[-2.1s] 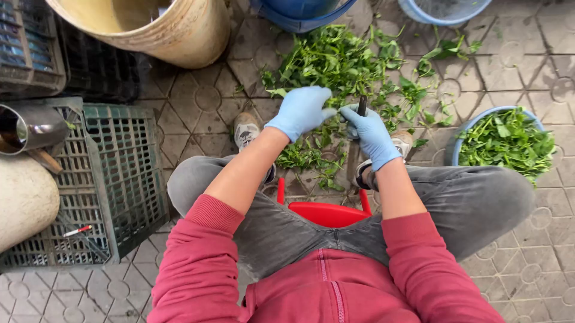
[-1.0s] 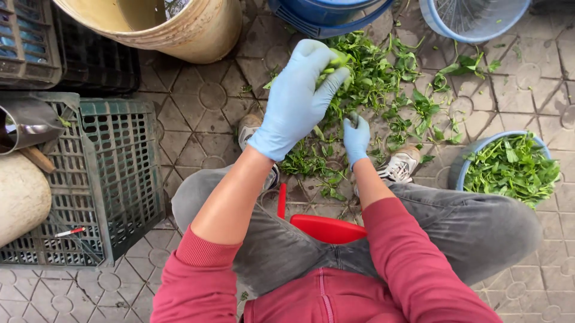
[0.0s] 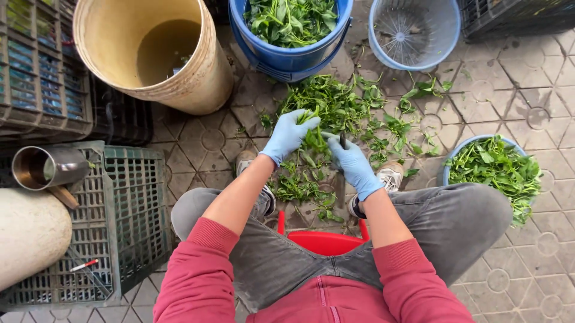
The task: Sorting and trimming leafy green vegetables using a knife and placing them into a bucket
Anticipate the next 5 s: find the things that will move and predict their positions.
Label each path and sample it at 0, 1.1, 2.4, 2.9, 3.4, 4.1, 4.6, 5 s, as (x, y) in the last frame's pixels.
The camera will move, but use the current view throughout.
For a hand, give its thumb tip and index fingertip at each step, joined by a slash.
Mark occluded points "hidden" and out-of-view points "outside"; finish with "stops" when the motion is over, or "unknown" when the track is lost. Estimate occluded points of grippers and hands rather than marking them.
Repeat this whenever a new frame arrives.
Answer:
knife with dark handle: (342, 163) (329, 181) (342, 170) (343, 161) (339, 184) (330, 152) (316, 138) (332, 153)
bunch of leafy green stems: (313, 133) (283, 96) (313, 133) (311, 129) outside hidden hidden hidden
left hand: (319, 120)/(317, 117) (282, 79)/(288, 76) (308, 135)/(310, 127) (313, 132)/(315, 127) outside (288, 110)/(284, 98) (287, 112)/(284, 97) (319, 134)/(311, 132)
right hand: (328, 138)/(328, 138) (301, 174)/(307, 173) (333, 127)/(328, 117) (358, 121)/(342, 125) (334, 157)/(329, 158) (317, 155)/(318, 154) (303, 141)/(307, 139) (317, 148)/(320, 141)

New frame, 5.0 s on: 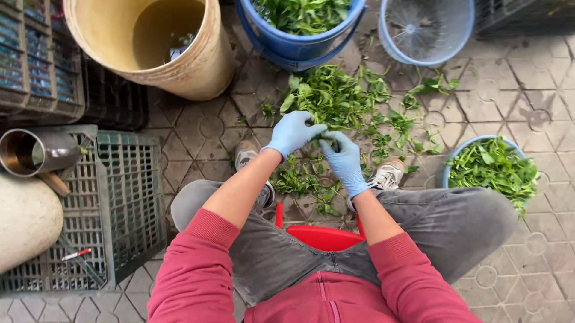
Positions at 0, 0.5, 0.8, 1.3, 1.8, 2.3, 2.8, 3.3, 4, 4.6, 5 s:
knife with dark handle: (337, 148) (348, 166) (349, 154) (342, 153) (346, 158) (335, 161) (336, 161) (347, 157) (345, 156) (368, 149) (368, 151)
leafy green sprig: (318, 133) (335, 134) (326, 133) (327, 133) (318, 128) (320, 134) (317, 138) (313, 135) (320, 144) (331, 138) (328, 135)
left hand: (325, 128)/(316, 125) (324, 135)/(326, 129) (316, 132)/(318, 127) (326, 131)/(329, 126) (317, 129)/(318, 121) (325, 138)/(324, 135) (324, 138)/(323, 134) (325, 121)/(325, 113) (327, 150)/(330, 125) (325, 154)/(332, 135) (319, 140)/(321, 132)
right hand: (321, 142)/(325, 135) (364, 126)/(334, 135) (346, 131)/(346, 133) (327, 135)/(329, 133) (359, 124)/(333, 126) (341, 127)/(333, 124) (329, 132)/(330, 124) (325, 136)/(331, 129) (349, 124)/(344, 127) (383, 122)/(377, 124) (385, 120)/(381, 125)

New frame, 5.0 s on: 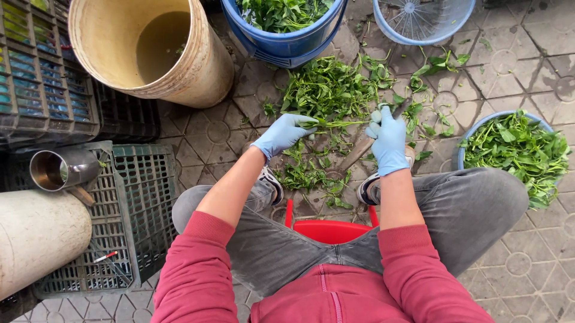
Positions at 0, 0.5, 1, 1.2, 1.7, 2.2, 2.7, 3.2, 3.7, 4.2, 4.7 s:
knife with dark handle: (371, 136) hidden hidden hidden (345, 137) (338, 136) (327, 122) (345, 137) (340, 145) (339, 138) (337, 136)
leafy green sprig: (327, 125) (287, 62) hidden hidden hidden hidden hidden hidden hidden hidden hidden
bunch of leafy green stems: hidden hidden hidden hidden hidden hidden hidden (331, 99) (313, 114) (316, 116) (280, 76)
left hand: (317, 130)/(319, 122) (276, 73)/(284, 58) unknown
right hand: (385, 103)/(382, 108) (370, 129)/(374, 133) (343, 144)/(345, 143) (345, 150)/(345, 149) (338, 136)/(342, 137) (326, 139)/(334, 139) (318, 123)/(321, 122) (341, 112)/(338, 108) (345, 102)/(327, 104) (347, 90)/(343, 89) (311, 135)/(315, 129)

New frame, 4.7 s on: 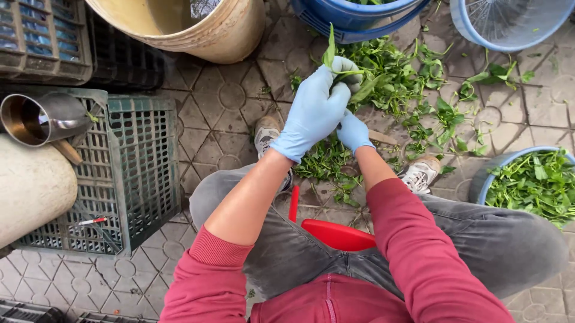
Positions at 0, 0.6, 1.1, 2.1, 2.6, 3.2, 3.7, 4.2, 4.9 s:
knife with dark handle: (364, 133) (387, 163) (370, 157) (368, 146) (386, 171) (384, 164) (366, 172) (357, 165) (352, 118)
bunch of leafy green stems: (345, 74) (357, 126) (352, 121) (353, 76) (360, 137) (354, 133) (348, 40) hidden hidden
left hand: (346, 85)/(361, 76) (357, 127)/(355, 121) (351, 121)/(350, 117) (348, 87)/(350, 80) (351, 134)/(352, 126) (349, 137)/(347, 133) (342, 40)/(334, 33) unknown
right hand: (336, 125)/(340, 119) (413, 117)/(371, 115) (385, 116)/(377, 108) (351, 127)/(351, 128) (381, 138)/(376, 138) (399, 125)/(385, 115) (388, 135)/(375, 145) (352, 148)/(351, 147) (343, 116)/(345, 112)

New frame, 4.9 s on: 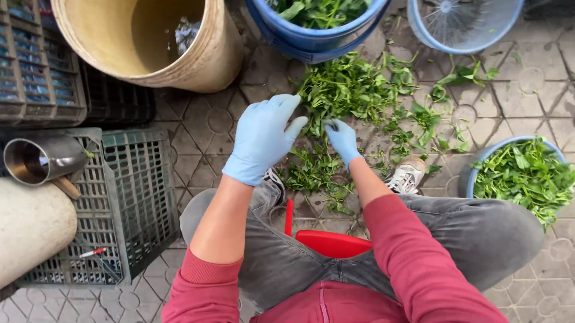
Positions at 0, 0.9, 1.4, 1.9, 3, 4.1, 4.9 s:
knife with dark handle: (333, 127) (384, 136) (362, 159) (375, 155) (367, 131) (342, 147) (354, 165)
bunch of leafy green stems: hidden (349, 121) (340, 129) (338, 134) (341, 124) (319, 100) (331, 130)
left hand: (304, 123)/(301, 101) (343, 117)/(345, 108) (335, 129)/(336, 129) (340, 128)/(341, 129) (344, 131)/(351, 100) (327, 100)/(328, 91) (330, 131)/(330, 127)
right hand: (324, 126)/(326, 122) (367, 115)/(372, 113) (364, 133)/(358, 121) (389, 122)/(374, 118) (347, 130)/(352, 125) (335, 145)/(336, 139) (354, 134)/(344, 127)

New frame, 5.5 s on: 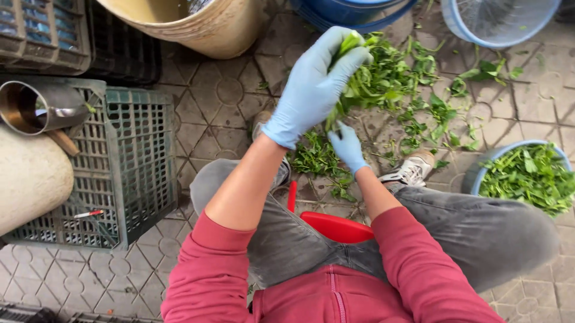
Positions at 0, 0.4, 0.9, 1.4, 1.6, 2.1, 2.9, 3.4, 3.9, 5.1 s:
knife with dark handle: (338, 135) (356, 136) (389, 140) (369, 164) (373, 150) (379, 92) (369, 136) (376, 156) (372, 154) (378, 154)
bunch of leafy green stems: (352, 72) (335, 51) (366, 114) (361, 116) (361, 118) (321, 47) (339, 53) (348, 93) (350, 110) (355, 108)
left hand: (365, 54)/(361, 54) (344, 49)/(342, 39) (364, 120)/(366, 107) (354, 120)/(358, 114) (359, 120)/(362, 117) (326, 25)/(324, 22) (347, 22)/(350, 17) (358, 60)/(351, 63) (360, 87)/(351, 88) (353, 116)/(358, 116)
right hand: (331, 132)/(334, 125) (309, 133)/(318, 130) (377, 119)/(378, 114) (376, 121)/(372, 112) (402, 113)/(388, 109) (367, 97)/(368, 93) (357, 119)/(355, 117) (362, 135)/(363, 137) (369, 131)/(368, 139) (391, 108)/(390, 99)

